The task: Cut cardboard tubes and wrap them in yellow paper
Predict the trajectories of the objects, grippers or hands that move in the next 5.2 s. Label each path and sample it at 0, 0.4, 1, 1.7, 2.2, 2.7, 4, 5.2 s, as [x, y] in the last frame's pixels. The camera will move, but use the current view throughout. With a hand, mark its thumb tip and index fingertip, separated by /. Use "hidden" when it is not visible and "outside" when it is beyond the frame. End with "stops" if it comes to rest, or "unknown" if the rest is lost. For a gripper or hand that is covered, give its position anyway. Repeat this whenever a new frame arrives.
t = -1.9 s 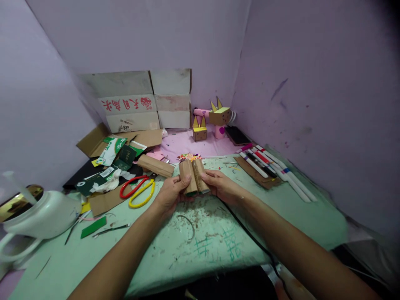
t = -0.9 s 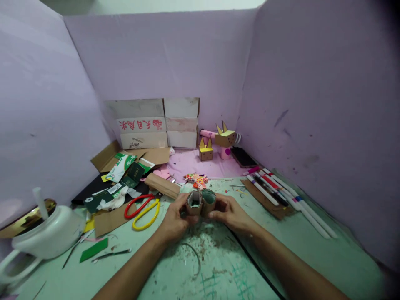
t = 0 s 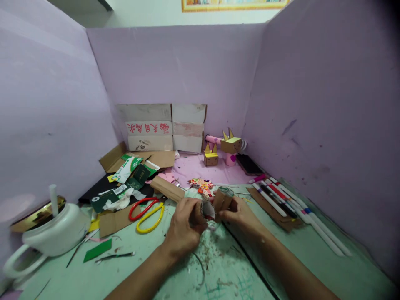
faceted cardboard tube with red and white lining: [204, 212] [199, 219] [204, 223] [212, 206] [220, 214] [225, 213] [186, 203] [194, 200]
round cardboard tube with green lining: [222, 203] [228, 189] [235, 173] [235, 173] [235, 173] [235, 173] [219, 185] [187, 193]
left hand: [202, 224]/[206, 207] [200, 228]/[203, 208] [203, 232]/[205, 214] [200, 215]/[199, 201] [210, 223]/[209, 208] [210, 221]/[207, 207] [188, 200]/[176, 191] [183, 198]/[179, 192]

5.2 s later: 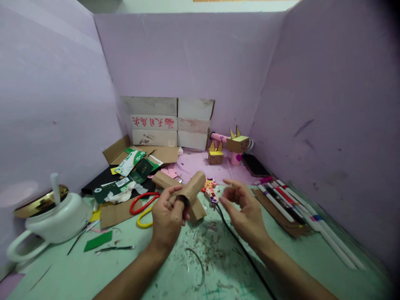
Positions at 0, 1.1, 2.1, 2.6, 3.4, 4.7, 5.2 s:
round cardboard tube with green lining: [191, 190] [207, 213] [216, 226] [215, 219] [207, 204] [210, 205] [236, 192]
left hand: [186, 195]/[182, 188] [208, 223]/[206, 203] [201, 237]/[207, 243] [210, 227]/[211, 231] [204, 196]/[202, 188] [206, 218]/[209, 190] [189, 191]/[171, 174]
right hand: [221, 196]/[222, 191] [209, 224]/[210, 211] [218, 239]/[226, 237] [219, 231]/[221, 231] [207, 220]/[208, 183] [211, 226]/[222, 186] [228, 197]/[228, 188]

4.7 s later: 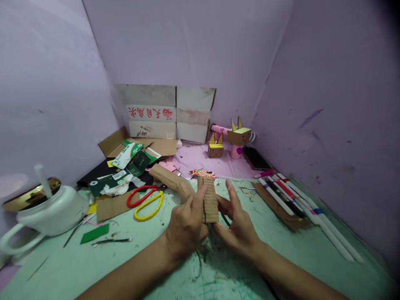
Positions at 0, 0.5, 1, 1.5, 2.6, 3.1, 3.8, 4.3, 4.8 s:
faceted cardboard tube with red and white lining: [186, 190] [186, 190] [198, 199] [202, 206] [201, 207] [199, 207] [196, 209] [201, 169] [205, 152]
round cardboard tube with green lining: [209, 199] [235, 186] [219, 202] [216, 209] [216, 205] [214, 209] [212, 212] [217, 175] [213, 158]
left hand: [204, 212]/[208, 184] [187, 184]/[168, 167] [197, 201]/[183, 172] [202, 222]/[201, 206] [203, 224]/[202, 205] [203, 224]/[201, 205] [197, 227]/[198, 210] [201, 186]/[202, 173] [205, 164]/[206, 157]
right hand: [209, 220]/[221, 180] [227, 191]/[228, 182] [216, 212]/[213, 197] [210, 227]/[207, 208] [207, 221]/[207, 208] [213, 228]/[204, 200] [213, 229]/[203, 215] [215, 191]/[206, 174] [214, 167]/[209, 157]

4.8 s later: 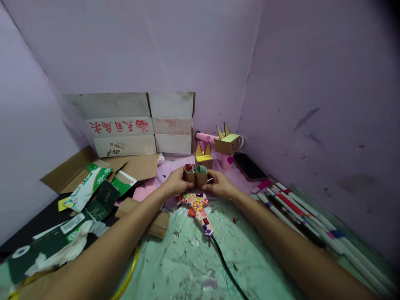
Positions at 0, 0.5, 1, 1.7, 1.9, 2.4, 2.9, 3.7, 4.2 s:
faceted cardboard tube with red and white lining: [189, 175] [189, 175] [192, 175] [193, 176] [192, 175] [181, 178] [170, 245] [168, 289] [169, 287]
round cardboard tube with green lining: [201, 176] [202, 176] [204, 177] [205, 177] [204, 176] [194, 177] [193, 245] [196, 292] [196, 295]
left hand: [192, 186]/[193, 176] [192, 187]/[192, 176] [194, 189]/[191, 176] [195, 190]/[191, 176] [194, 188]/[192, 176] [189, 179]/[188, 182] [179, 254]/[179, 239] outside/[175, 280] outside/[175, 278]
right hand: [203, 189]/[197, 176] [203, 189]/[197, 182] [201, 189]/[199, 181] [200, 190]/[200, 182] [200, 188]/[200, 178] [194, 184]/[188, 179] [197, 273]/[179, 245] outside outside/[183, 298]

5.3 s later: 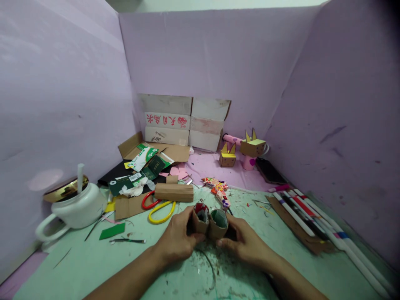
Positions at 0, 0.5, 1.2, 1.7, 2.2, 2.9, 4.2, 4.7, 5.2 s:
faceted cardboard tube with red and white lining: [201, 218] [200, 219] [199, 222] [199, 221] [198, 219] [205, 232] [212, 243] stops
round cardboard tube with green lining: [217, 225] [218, 225] [217, 224] [220, 222] [219, 220] [245, 191] [217, 191] [209, 180] [222, 183]
short cardboard tube: [172, 180] [172, 180] [172, 180] [172, 180] [172, 180] [172, 180] [172, 180] [174, 174] [177, 168]
left hand: [200, 237]/[203, 221] [201, 239]/[203, 221] [209, 233]/[206, 216] [211, 225]/[211, 212] [212, 224]/[210, 212] [220, 240]/[215, 224] [226, 200]/[220, 196] [190, 175]/[191, 171] [182, 177]/[181, 170]
right hand: [217, 243]/[207, 224] [215, 243]/[207, 224] [220, 238]/[205, 218] [225, 231]/[207, 217] [225, 233]/[208, 217] [248, 189]/[245, 191] [252, 195]/[258, 214] [216, 190]/[207, 171] [223, 192]/[218, 174]

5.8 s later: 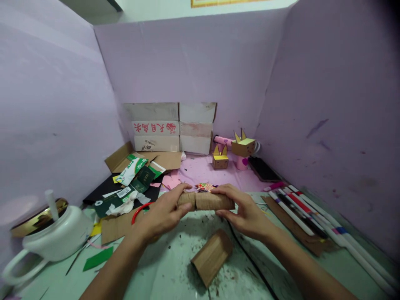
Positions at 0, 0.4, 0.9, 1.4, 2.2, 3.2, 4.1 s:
round cardboard tube with green lining: [214, 201] [216, 204] [210, 214] [193, 229] [205, 206] [216, 171] [217, 200]
short cardboard tube: [186, 201] [186, 205] [182, 216] [162, 227] [175, 202] [194, 163] [196, 167]
left hand: [190, 206]/[193, 189] [194, 216]/[195, 195] [191, 222]/[190, 205] [171, 237]/[171, 218] [183, 212]/[181, 193] [200, 171]/[200, 158] [219, 215]/[220, 204]
right hand: [216, 211]/[211, 192] [217, 215]/[213, 196] [224, 227]/[213, 206] [206, 246]/[194, 219] [213, 217]/[206, 196] [221, 176]/[220, 164] [211, 211]/[209, 191]

